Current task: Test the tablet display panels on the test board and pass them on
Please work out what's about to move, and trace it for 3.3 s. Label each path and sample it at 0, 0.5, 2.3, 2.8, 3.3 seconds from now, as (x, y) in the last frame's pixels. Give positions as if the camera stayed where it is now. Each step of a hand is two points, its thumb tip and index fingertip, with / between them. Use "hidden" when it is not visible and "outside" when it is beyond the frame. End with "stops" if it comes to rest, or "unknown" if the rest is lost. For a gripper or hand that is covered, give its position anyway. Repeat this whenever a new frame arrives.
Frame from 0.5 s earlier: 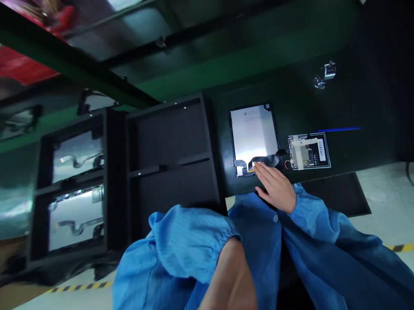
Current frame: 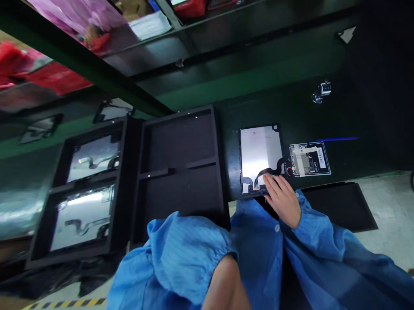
tablet display panel with silver back: (261, 160) (265, 164) (257, 151) (259, 141) (261, 141)
right hand: (268, 193)/(262, 177) (269, 195)/(264, 179) (311, 146)/(303, 140) (270, 156)/(282, 132) (291, 136)/(288, 124)

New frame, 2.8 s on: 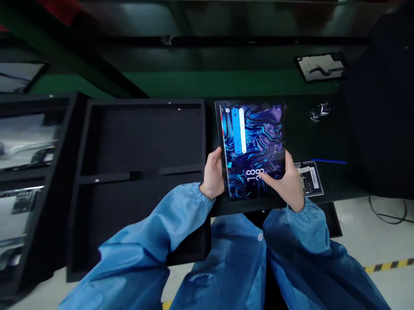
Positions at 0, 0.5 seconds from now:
right hand: (264, 171)/(278, 146) (290, 154)/(287, 140)

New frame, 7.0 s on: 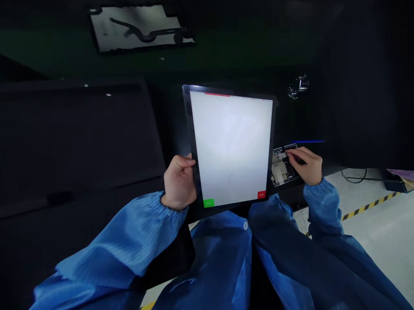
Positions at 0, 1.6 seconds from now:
right hand: (289, 153)/(283, 153) (269, 170)/(271, 169)

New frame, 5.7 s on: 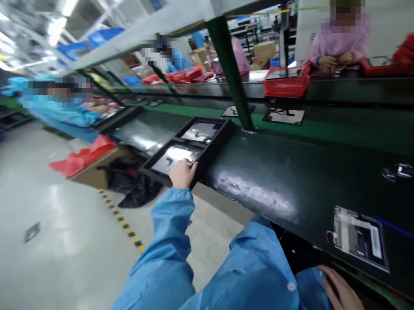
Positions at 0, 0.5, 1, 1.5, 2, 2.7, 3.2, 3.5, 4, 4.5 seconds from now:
tablet display panel with silver back: (175, 160) (173, 166) (218, 202) (224, 186) (227, 190) (252, 189) (277, 189) (295, 190) (304, 187) (304, 187)
tablet display panel with silver back: (202, 132) (200, 134) (233, 153) (246, 147) stops
black foam tray of panels: (190, 146) (187, 149) (226, 171) (238, 164) stops
left hand: (196, 162)/(189, 162) (198, 169)/(185, 172) (254, 210)/(245, 216) (260, 202)/(249, 203) (213, 178)/(211, 172) unknown
right hand: (324, 281)/(315, 268) (290, 261)/(282, 254) (291, 254)/(283, 250) (299, 264)/(288, 255) (292, 254)/(282, 249) (376, 249)/(365, 240) (338, 238)/(345, 221) (340, 230)/(348, 215) stops

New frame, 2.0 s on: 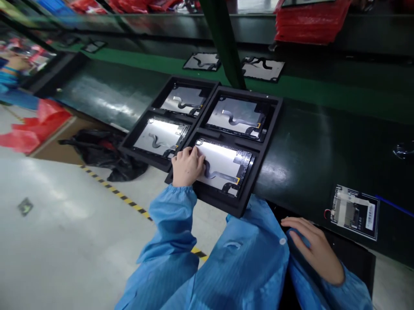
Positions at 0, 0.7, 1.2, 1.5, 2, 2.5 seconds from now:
tablet display panel with silver back: (220, 167) (248, 168) (277, 169) (293, 168) (305, 166) (305, 166)
right hand: (290, 232)/(280, 227) (372, 228)/(363, 219) (334, 215)/(343, 199) (337, 208)/(347, 194) stops

